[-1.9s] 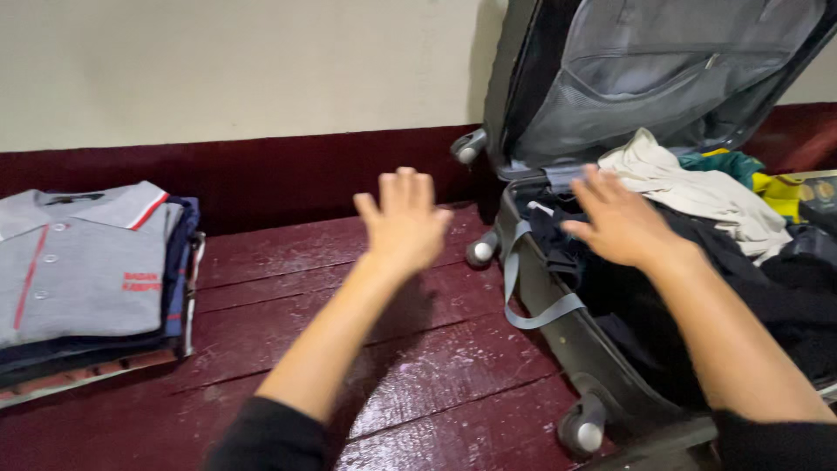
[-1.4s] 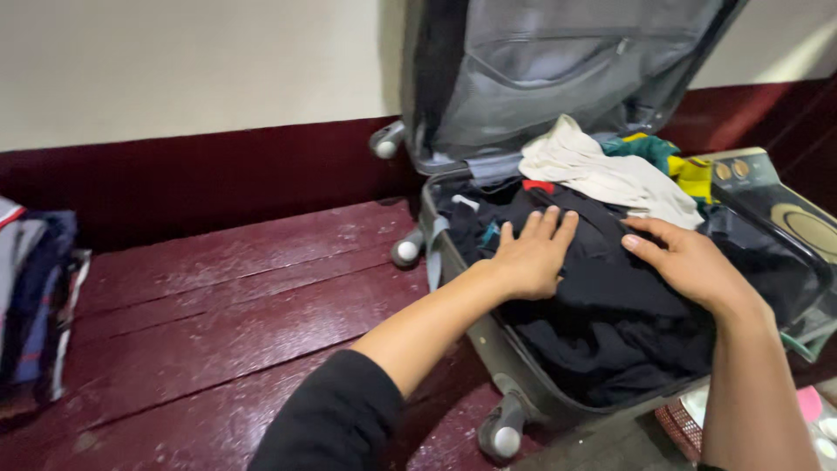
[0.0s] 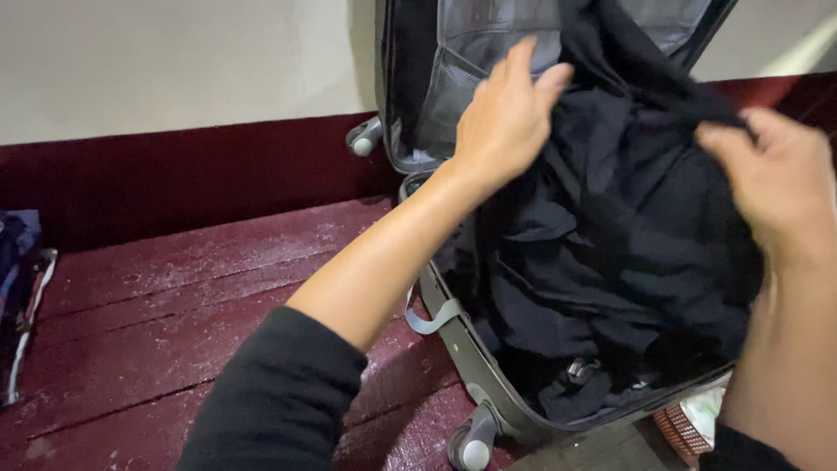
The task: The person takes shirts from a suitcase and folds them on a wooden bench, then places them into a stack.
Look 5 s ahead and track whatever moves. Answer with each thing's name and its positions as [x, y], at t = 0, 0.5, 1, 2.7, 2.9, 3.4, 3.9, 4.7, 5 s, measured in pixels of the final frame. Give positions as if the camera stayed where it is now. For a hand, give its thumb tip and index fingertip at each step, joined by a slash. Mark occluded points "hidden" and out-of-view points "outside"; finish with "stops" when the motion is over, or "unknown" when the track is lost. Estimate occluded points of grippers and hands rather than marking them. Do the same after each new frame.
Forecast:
black T-shirt with cartoon print: [621, 196] [545, 188] [536, 224] outside outside outside outside [3, 420] outside
left hand: [572, 84]/[539, 59] [546, 42]/[538, 20] [522, 140]/[535, 98] outside outside outside outside outside outside
right hand: [691, 147]/[691, 142] [619, 233]/[621, 161] [591, 113]/[594, 113] [291, 175]/[270, 99] [305, 158]/[283, 109] [333, 77]/[331, 70] [340, 152]/[327, 185] [326, 276]/[333, 262] [412, 233]/[409, 196]

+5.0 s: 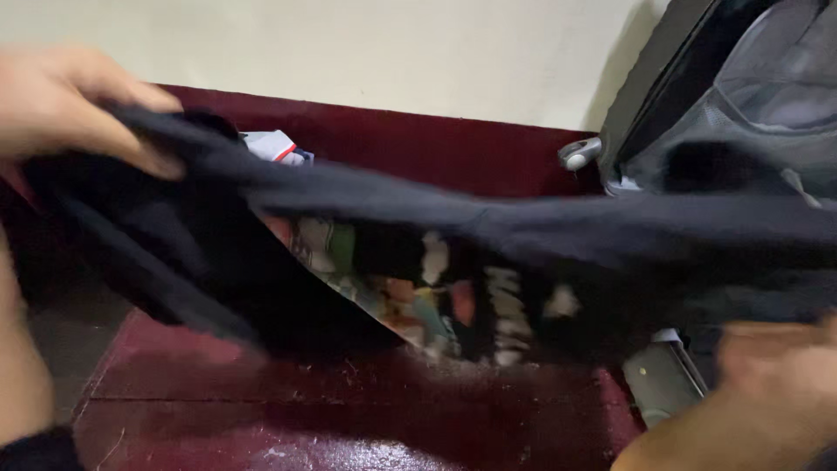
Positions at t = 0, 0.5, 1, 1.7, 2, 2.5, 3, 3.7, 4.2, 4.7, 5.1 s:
black T-shirt with cartoon print: [399, 268] [391, 325] [388, 318] [381, 328] [380, 338] [376, 331] [369, 379] [388, 386] [403, 383] [403, 382] [381, 370]
left hand: [182, 161]/[190, 146] [259, 163]/[261, 135] [320, 165]/[286, 120] [285, 400]/[291, 364] [250, 395]/[255, 375] [176, 359]/[160, 353] [143, 365]/[142, 332] [471, 333]/[508, 302] [514, 290]/[518, 277] [539, 264]/[560, 241] [334, 247]/[337, 237]
right hand: [745, 249]/[737, 218] [642, 167]/[631, 151] [533, 232]/[555, 193] [495, 427]/[482, 394] [530, 383]/[531, 361] [543, 359]/[540, 344] [565, 393]/[592, 401] [556, 371]/[547, 344] [571, 407]/[560, 385] [583, 420]/[609, 361] [514, 259]/[501, 236]

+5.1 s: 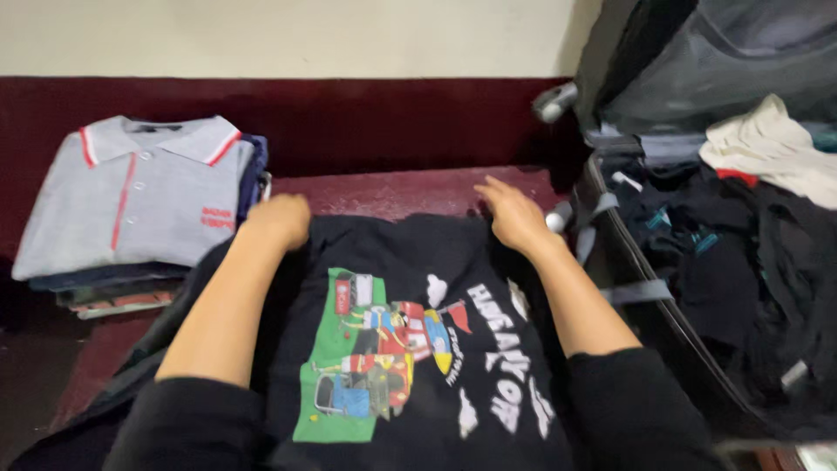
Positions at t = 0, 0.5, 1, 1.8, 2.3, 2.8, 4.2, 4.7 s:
black T-shirt with cartoon print: [366, 353] [360, 351] [345, 331] [335, 323] [333, 316] [325, 315] [323, 301] [343, 324]
left hand: [302, 229]/[304, 217] [304, 249]/[298, 224] [126, 174]/[136, 162] [221, 207]/[192, 154] [366, 353]/[353, 305] [383, 420]/[383, 361] [452, 278]/[452, 281] [409, 320]/[408, 303]
right hand: [497, 214]/[481, 190] [503, 185]/[508, 185] [539, 132]/[545, 134] [470, 222]/[489, 179] [436, 294]/[447, 252] [516, 431]/[501, 361] [556, 309]/[531, 272] [617, 331]/[587, 319]

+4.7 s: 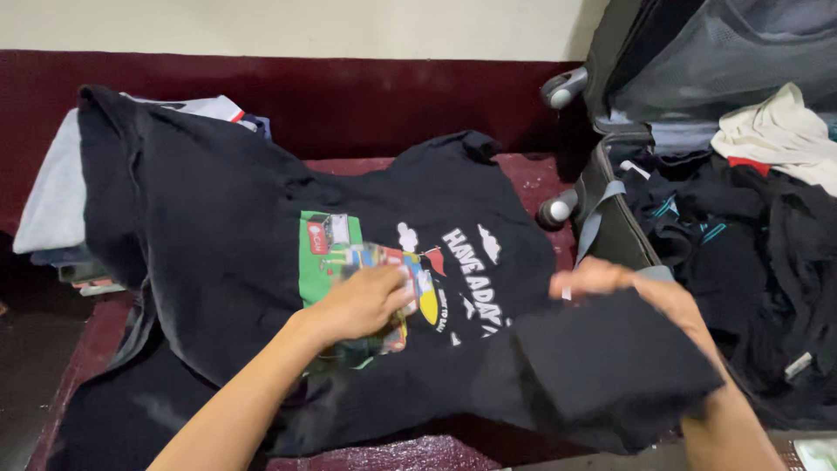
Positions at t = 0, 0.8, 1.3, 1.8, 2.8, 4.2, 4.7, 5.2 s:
black T-shirt with cartoon print: [343, 294] [335, 297] [337, 287] [339, 297] [350, 292] [338, 295] [325, 304] [338, 308]
left hand: [409, 295]/[408, 278] [380, 283]/[355, 244] [367, 314]/[353, 276] [148, 329]/[124, 304] [87, 421]/[56, 418] [79, 348]/[46, 335] [279, 329]/[272, 285] [335, 331]/[323, 296]
right hand: [617, 307]/[587, 295] [470, 268]/[481, 235] [467, 267]/[478, 231] [397, 286]/[396, 255] [357, 447]/[365, 435] [315, 396]/[288, 347] [348, 366]/[335, 309] [475, 302]/[500, 262]

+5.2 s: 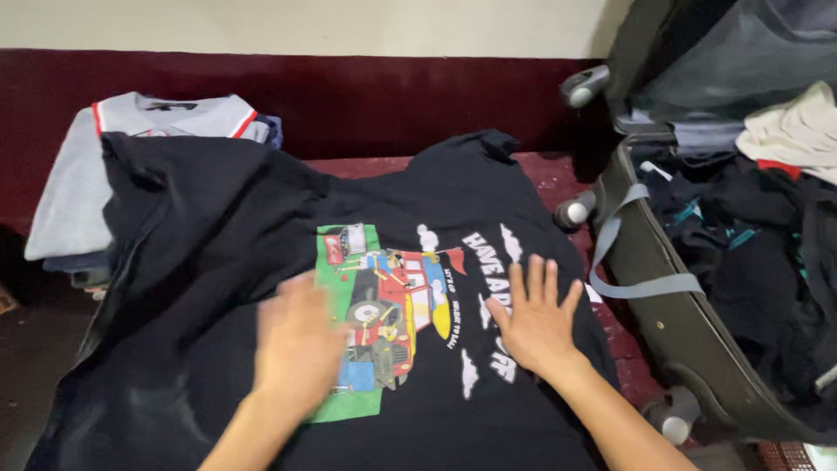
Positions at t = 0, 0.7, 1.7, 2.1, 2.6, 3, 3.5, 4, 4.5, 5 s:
black T-shirt with cartoon print: [351, 314] [351, 320] [341, 331] [340, 323] [347, 327] [347, 298] [348, 300] [356, 303] [352, 280] [350, 281]
left hand: [348, 339]/[334, 301] [394, 359]/[386, 310] [327, 443]/[316, 385] outside/[220, 415] [272, 416]/[258, 360] [323, 314]/[316, 271] outside/[184, 444] [117, 451]/[123, 446] [153, 342]/[148, 327] [166, 333]/[160, 321]
right hand: [492, 306]/[517, 265] [478, 326]/[490, 281] [474, 416]/[469, 357] [536, 440]/[523, 380] [506, 357]/[505, 301] [477, 260]/[481, 225] outside/[535, 444] outside/[562, 453] [598, 228]/[561, 257] [601, 334]/[610, 328]

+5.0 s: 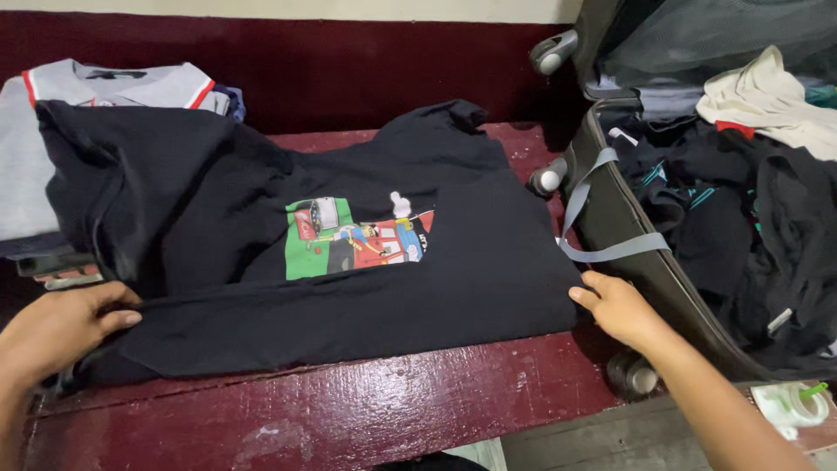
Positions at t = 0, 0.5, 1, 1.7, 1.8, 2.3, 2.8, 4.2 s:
black T-shirt with cartoon print: [327, 255] [331, 253] [327, 258] [319, 286] [320, 288] [324, 289] [323, 297] [318, 290]
left hand: [141, 318]/[134, 307] [118, 302]/[92, 289] [284, 387]/[274, 320] [320, 402]/[313, 350] [341, 407]/[340, 350] [433, 375]/[422, 326] [548, 348]/[553, 307] [512, 288]/[511, 250]
right hand: [570, 292]/[579, 287] [570, 290]/[580, 239] [487, 332]/[485, 278] [434, 372]/[431, 312] [423, 381]/[417, 323] [488, 339]/[499, 290] [493, 383]/[500, 343] [584, 326]/[570, 313]

